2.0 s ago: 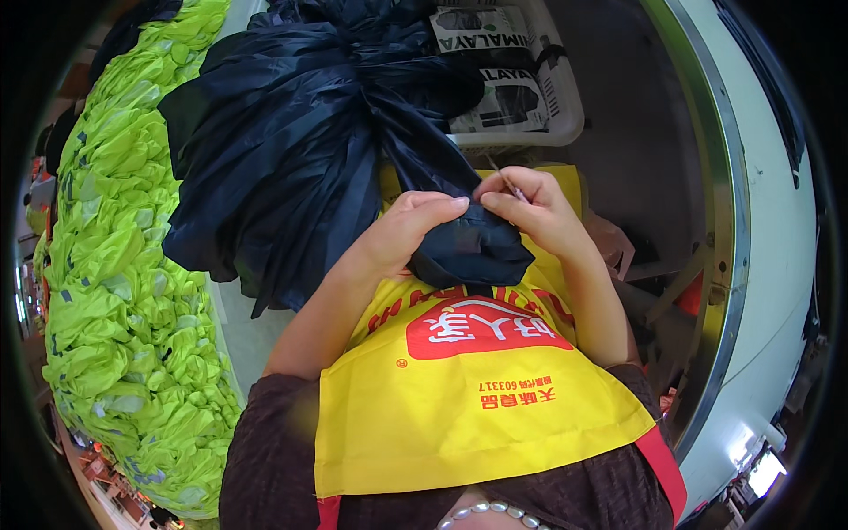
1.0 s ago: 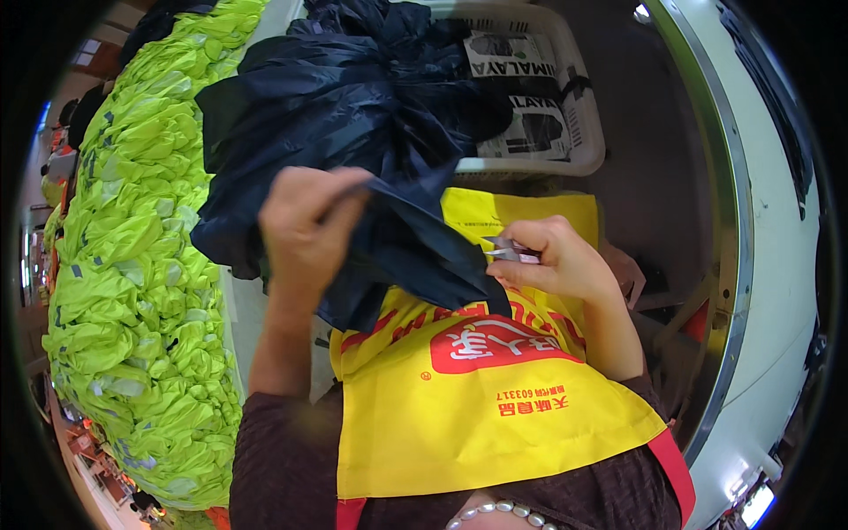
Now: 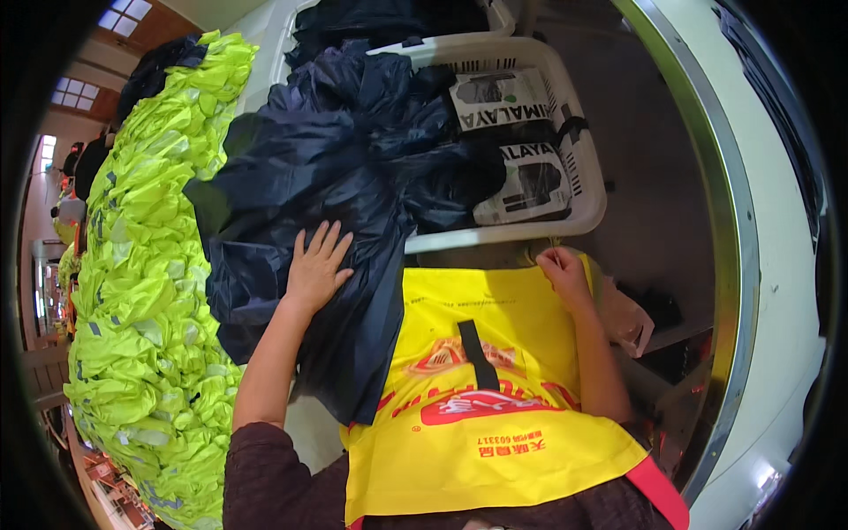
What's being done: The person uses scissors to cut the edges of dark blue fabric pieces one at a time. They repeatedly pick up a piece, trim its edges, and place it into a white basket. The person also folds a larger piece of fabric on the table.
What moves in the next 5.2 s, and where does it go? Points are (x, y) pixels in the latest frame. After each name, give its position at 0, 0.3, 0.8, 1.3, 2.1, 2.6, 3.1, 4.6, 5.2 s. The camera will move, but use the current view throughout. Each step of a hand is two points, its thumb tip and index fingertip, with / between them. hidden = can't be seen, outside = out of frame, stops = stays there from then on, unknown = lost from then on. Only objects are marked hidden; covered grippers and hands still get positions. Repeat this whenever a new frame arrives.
small thread scissors: (556, 256) (589, 253) (522, 260) (539, 274) (596, 323) (550, 373) (556, 367) (527, 358) hidden
dark blue fabric piece: (457, 185) (468, 175) (436, 192) (549, 121) (506, 299) (480, 333) (481, 344) (231, 269) (288, 222)
left hand: (354, 272)/(350, 240) (466, 162)/(465, 138) (414, 226)/(409, 219) (431, 280)/(407, 218) (434, 364)/(449, 356) (428, 359)/(421, 342) (416, 443)/(430, 365) (128, 302)/(129, 290) (445, 235)/(444, 212)
right hand: (541, 259)/(542, 263) (575, 257)/(571, 261) (527, 228)/(512, 226) (524, 185)/(520, 165) (549, 339)/(557, 310) (517, 391)/(514, 372) (519, 375)/(511, 368) (502, 360)/(512, 353) (554, 276)/(557, 271)

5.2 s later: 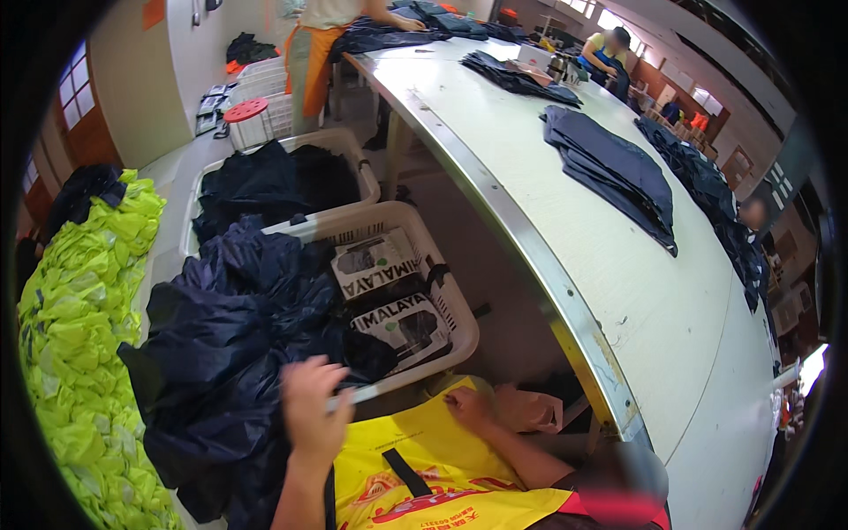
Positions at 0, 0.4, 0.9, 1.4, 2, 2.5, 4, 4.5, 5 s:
small thread scissors: hidden hidden hidden hidden (430, 429) (453, 412) (426, 512) (472, 476) (513, 437)
dark blue fabric piece: (355, 355) (353, 353) (316, 315) (399, 403) (377, 438) (381, 454) (374, 483) (385, 484) (415, 464)
left hand: (346, 393)/(341, 376) (342, 385)/(340, 372) (273, 377)/(266, 363) (368, 459)/(366, 441) (367, 454)/(369, 438) (339, 468)/(342, 453) (386, 522)/(384, 519) (341, 521)/(345, 516) (360, 506)/(361, 504)
right hand: (448, 401)/(450, 396) (448, 400)/(451, 395) (445, 385)/(449, 386) (394, 402)/(387, 380) (410, 438)/(403, 426) (425, 423)/(429, 425) (420, 503)/(401, 496) (459, 463)/(463, 460) (485, 437)/(482, 422)

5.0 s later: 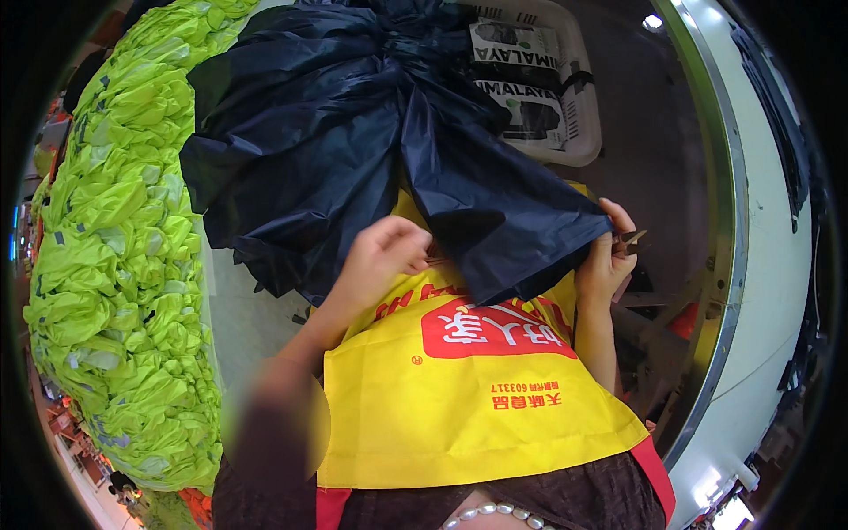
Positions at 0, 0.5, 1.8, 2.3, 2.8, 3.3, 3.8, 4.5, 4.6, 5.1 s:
small thread scissors: (627, 241) hidden (599, 187) (622, 237) (603, 196) (641, 220) (607, 236) (587, 220) (571, 219) (496, 215)
dark blue fabric piece: (504, 219) (534, 208) (534, 157) (539, 186) (512, 195) (549, 161) (536, 173) (506, 197) (497, 192) (477, 197)
left hand: (420, 237)/(420, 238) (495, 236)/(497, 226) (507, 191)/(503, 141) (506, 204)/(527, 175) (478, 167)/(489, 175) (505, 191)/(512, 164) (532, 264)/(534, 260) (480, 186)/(480, 193) (478, 182)/(481, 188) (470, 182)/(476, 187)
right hand: (600, 223)/(604, 204) (600, 198)/(590, 186) (557, 172)/(553, 182) (578, 219)/(597, 195) (572, 185)/(558, 176) (603, 208)/(592, 187) (567, 225)/(562, 205) (553, 232)/(553, 208) (518, 217)/(524, 193) (510, 219)/(485, 235)

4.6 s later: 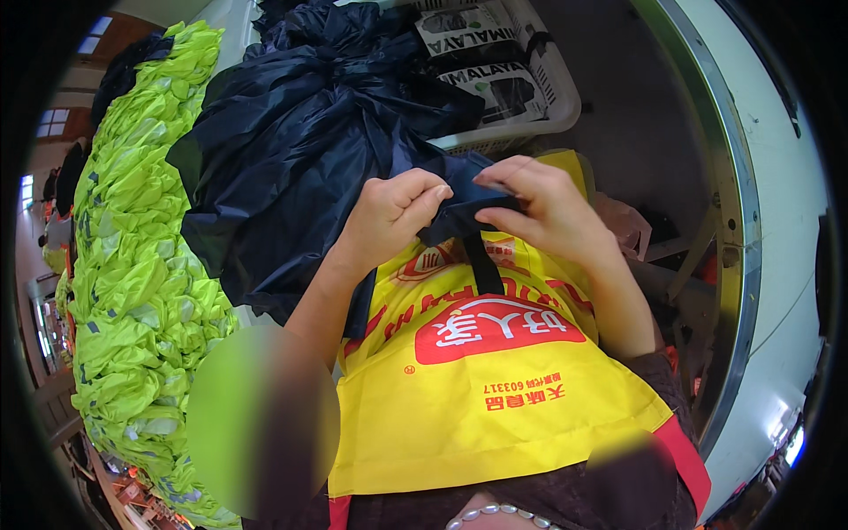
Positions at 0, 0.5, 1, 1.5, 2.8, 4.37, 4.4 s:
small thread scissors: (543, 199) (468, 215) (456, 225) (496, 184) (512, 121) (493, 199) (493, 198)
dark blue fabric piece: (461, 192) (448, 204) (457, 203) (458, 220) (487, 196) (479, 190) (479, 190)
left hand: (438, 189)/(446, 193) (431, 191)/(441, 193) (441, 206)/(445, 206) (416, 199)/(430, 204) (452, 219)/(460, 203) (460, 214)/(472, 197) (462, 214)/(474, 197)
right hand: (490, 211)/(489, 185) (480, 216)/(465, 236) (465, 234)/(464, 244) (469, 201)/(465, 163) (484, 156)/(487, 131) (493, 218)/(501, 193) (492, 218)/(501, 193)

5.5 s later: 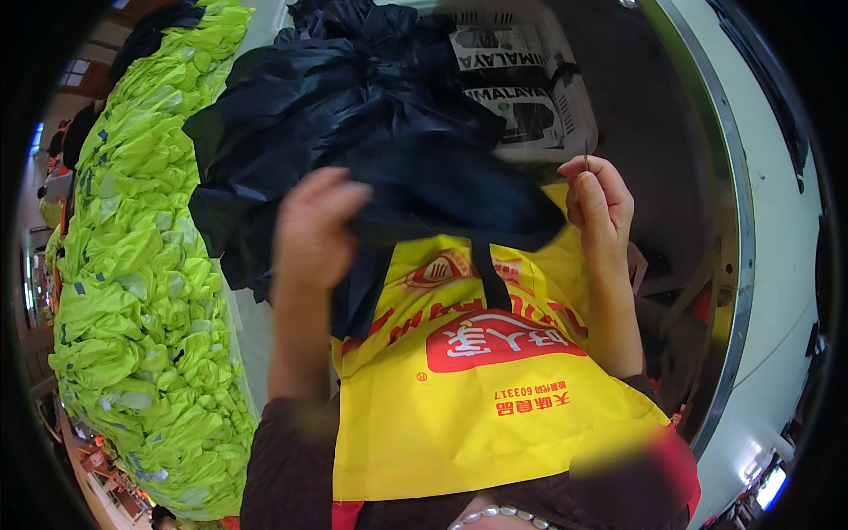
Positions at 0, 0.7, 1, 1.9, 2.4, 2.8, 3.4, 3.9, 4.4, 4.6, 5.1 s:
small thread scissors: (586, 162) (556, 176) (539, 159) (513, 164) (504, 178) (578, 169) (573, 172) (601, 195) (601, 200) (605, 196) (582, 206)
dark blue fabric piece: (444, 192) (288, 168) (265, 176) (281, 183) (281, 183) (281, 183) (281, 183) hidden hidden hidden hidden
dark blue fabric piece: hidden (455, 112) (455, 112) (483, 169) (438, 172) (522, 193) (522, 218) (476, 211) (488, 226) (488, 218) (478, 251)
left hand: (345, 194)/(346, 173) (144, 259)/(137, 254) (356, 168)/(354, 130) (435, 226)/(459, 218) (450, 191)/(428, 168) (465, 232)/(478, 225) (545, 218)/(535, 166) (396, 172)/(407, 159) (416, 164)/(434, 176) (413, 158)/(432, 169) (500, 211)/(504, 211)
right hand: (577, 177)/(562, 171) (544, 180)/(536, 182) (525, 159)/(516, 164) (528, 130)/(501, 135) (484, 181)/(477, 179) (579, 144)/(557, 149) (533, 180)/(539, 181) (565, 193)/(559, 181) (578, 201)/(570, 209) (584, 197)/(573, 205) (552, 229)/(540, 219)

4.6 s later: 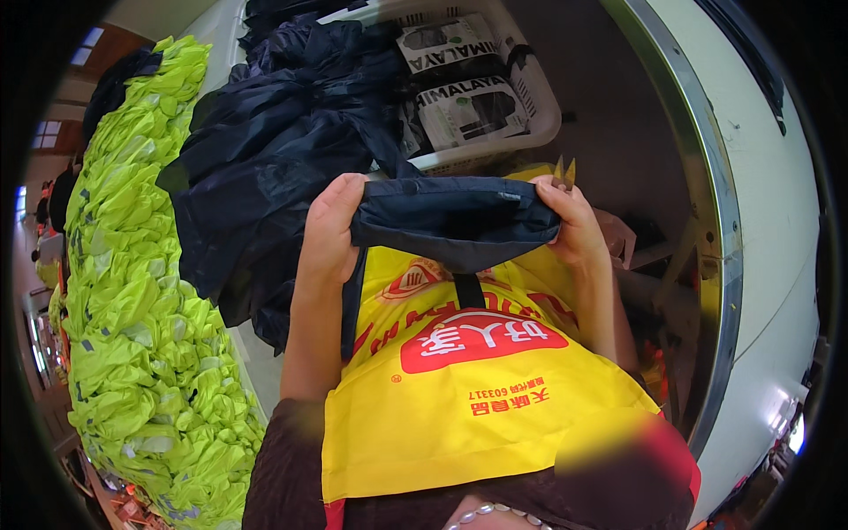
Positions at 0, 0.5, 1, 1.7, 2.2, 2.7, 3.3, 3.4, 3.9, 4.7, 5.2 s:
small thread scissors: (563, 176) (534, 193) (547, 184) (512, 186) (542, 161) (514, 165) (493, 167) (491, 166) (498, 148) (491, 161) (491, 156)
dark blue fabric piece: (453, 219) (448, 252) (449, 267) (444, 268) (213, 293) (266, 280) (238, 241) (238, 241) hidden hidden hidden
dark blue fabric piece: hidden hidden hidden hidden hidden hidden (373, 71) (370, 92) (403, 111) (426, 147) (430, 150)
left hand: (359, 177)/(378, 184) (448, 214)/(454, 212) (422, 196)/(442, 202) (430, 201)/(450, 204) (134, 291)/(141, 274) (202, 340)/(204, 349) (378, 105)/(357, 73) (372, 137)/(360, 117) (360, 169)/(360, 146) (350, 139)/(346, 144) (390, 142)/(381, 157)
right hand: (541, 181)/(531, 192) (505, 222)/(494, 213) (509, 194)/(498, 195) (477, 201)/(473, 198) (521, 162)/(519, 176) (497, 168)/(497, 179) (476, 172)/(477, 177) (474, 175)/(476, 180) (481, 150)/(478, 155) (472, 166)/(470, 169) (474, 164)/(469, 166)

